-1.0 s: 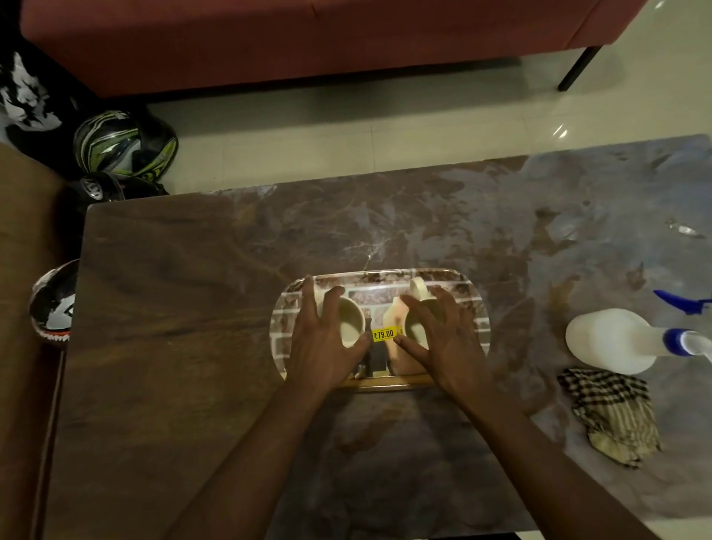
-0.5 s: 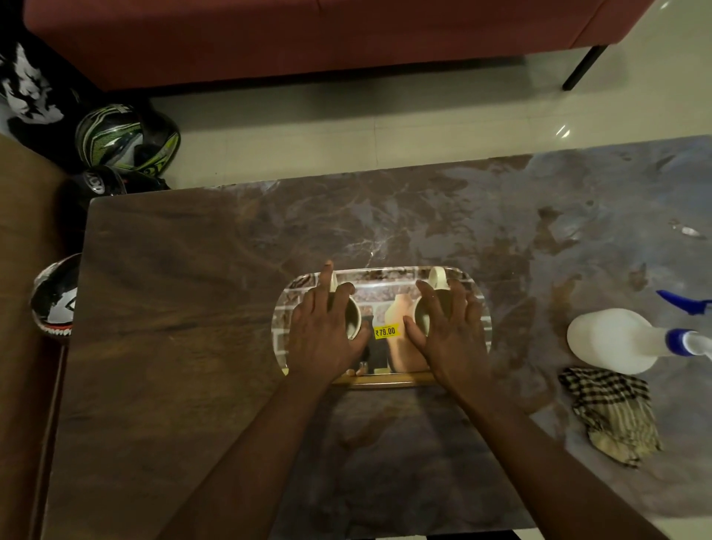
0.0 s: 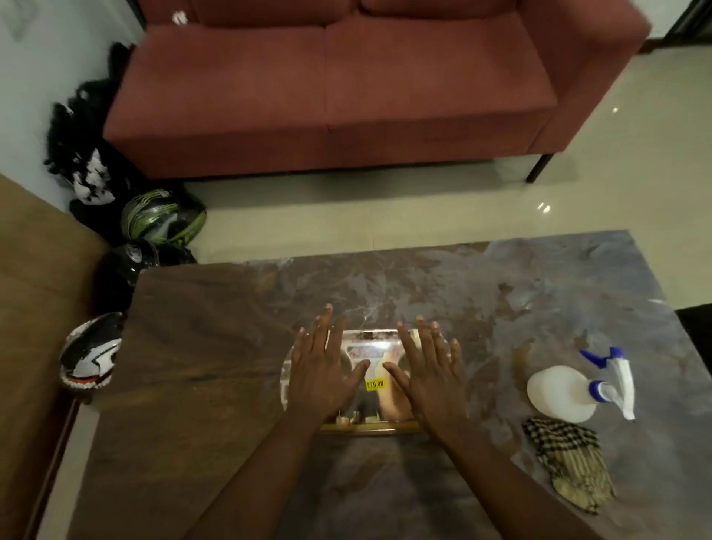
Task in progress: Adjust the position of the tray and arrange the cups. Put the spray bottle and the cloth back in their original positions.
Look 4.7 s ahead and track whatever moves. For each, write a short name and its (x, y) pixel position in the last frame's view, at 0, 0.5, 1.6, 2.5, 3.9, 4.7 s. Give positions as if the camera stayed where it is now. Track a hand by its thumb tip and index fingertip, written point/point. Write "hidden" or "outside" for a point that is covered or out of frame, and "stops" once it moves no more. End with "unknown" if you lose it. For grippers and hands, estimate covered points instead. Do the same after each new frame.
white spray bottle with blue nozzle: (576, 392) (576, 392) (576, 392) (581, 387) outside outside
checkered cloth: (571, 460) (571, 460) (571, 460) (555, 448) outside outside
left hand: (367, 360)/(339, 317) outside (692, 339)/(682, 288) (595, 427)/(568, 362) outside outside
right hand: (391, 357)/(407, 330) outside outside (561, 502)/(567, 454) outside outside

